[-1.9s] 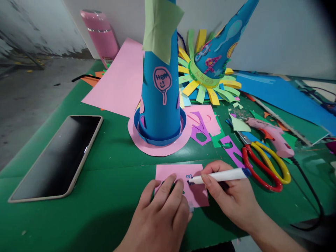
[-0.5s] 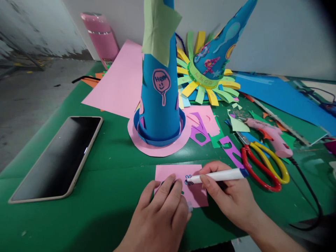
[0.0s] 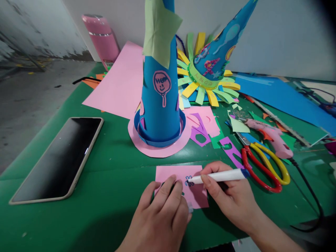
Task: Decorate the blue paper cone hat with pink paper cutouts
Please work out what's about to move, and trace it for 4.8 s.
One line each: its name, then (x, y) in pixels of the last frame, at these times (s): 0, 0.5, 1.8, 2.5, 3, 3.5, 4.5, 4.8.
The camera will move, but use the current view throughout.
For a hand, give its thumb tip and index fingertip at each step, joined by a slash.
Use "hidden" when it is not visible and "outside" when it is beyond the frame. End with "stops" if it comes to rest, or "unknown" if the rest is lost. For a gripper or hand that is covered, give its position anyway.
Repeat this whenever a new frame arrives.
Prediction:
white marker with blue tip: (218, 176) (217, 178) (221, 174) (251, 164) (253, 171) (242, 177) (238, 175) (236, 173)
clear marker cap: (191, 209) (190, 209) (190, 208) (189, 206) (187, 208) (186, 187) (189, 196) (189, 198)
left hand: (189, 211)/(189, 202) (187, 211)/(187, 201) (186, 211)/(187, 201) (187, 209)/(184, 201) (185, 215)/(186, 207) (182, 192)/(186, 185) (183, 199)/(193, 196) (182, 199)/(192, 197)
right hand: (203, 179)/(201, 180) (201, 181)/(200, 179) (207, 175)/(206, 177) (237, 161)/(234, 156) (245, 164)/(243, 164) (246, 170)/(235, 172) (230, 172)/(222, 167) (231, 168)/(222, 167)

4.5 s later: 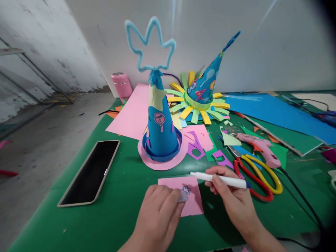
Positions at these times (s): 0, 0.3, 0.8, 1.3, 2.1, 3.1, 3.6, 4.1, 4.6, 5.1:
white marker with blue tip: (220, 180) (220, 179) (222, 179) (220, 181) (211, 184) (210, 184) (217, 176) (229, 188) (220, 196) (219, 207)
clear marker cap: (183, 197) (183, 199) (182, 203) (179, 195) (191, 213) (190, 212) (191, 212) (182, 200) (184, 199) (186, 209)
left hand: (178, 200)/(185, 197) (178, 201)/(185, 198) (178, 203)/(182, 204) (176, 200)/(179, 195) (187, 212)/(191, 210) (186, 212)/(191, 210) (185, 212)/(191, 210) (178, 201)/(184, 198) (178, 203)/(186, 196) (181, 213)/(190, 203)
right hand: (214, 178)/(209, 174) (215, 175)/(209, 175) (219, 174)/(212, 178) (216, 176)/(212, 179) (202, 184)/(201, 188) (201, 185)/(201, 189) (215, 172)/(210, 175) (236, 180)/(224, 183) (222, 188)/(213, 190) (213, 201)/(207, 209)

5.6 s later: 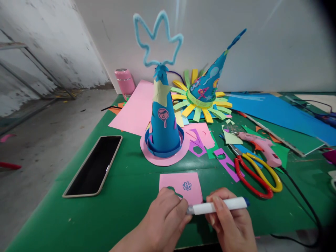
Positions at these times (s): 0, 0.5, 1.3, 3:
white marker with blue tip: (219, 206) (226, 184) (214, 155) (214, 155)
clear marker cap: (190, 210) (196, 184) (202, 139) (202, 139)
small pink paper piece: (181, 190) (181, 190) (182, 191) (168, 168)
left hand: (184, 216)/(192, 210) (188, 202)/(184, 179) (184, 206)/(184, 212) (177, 178)/(175, 198)
right hand: (215, 196)/(210, 209) (228, 177)/(220, 180) (194, 180)/(195, 181) (256, 165)/(255, 168)

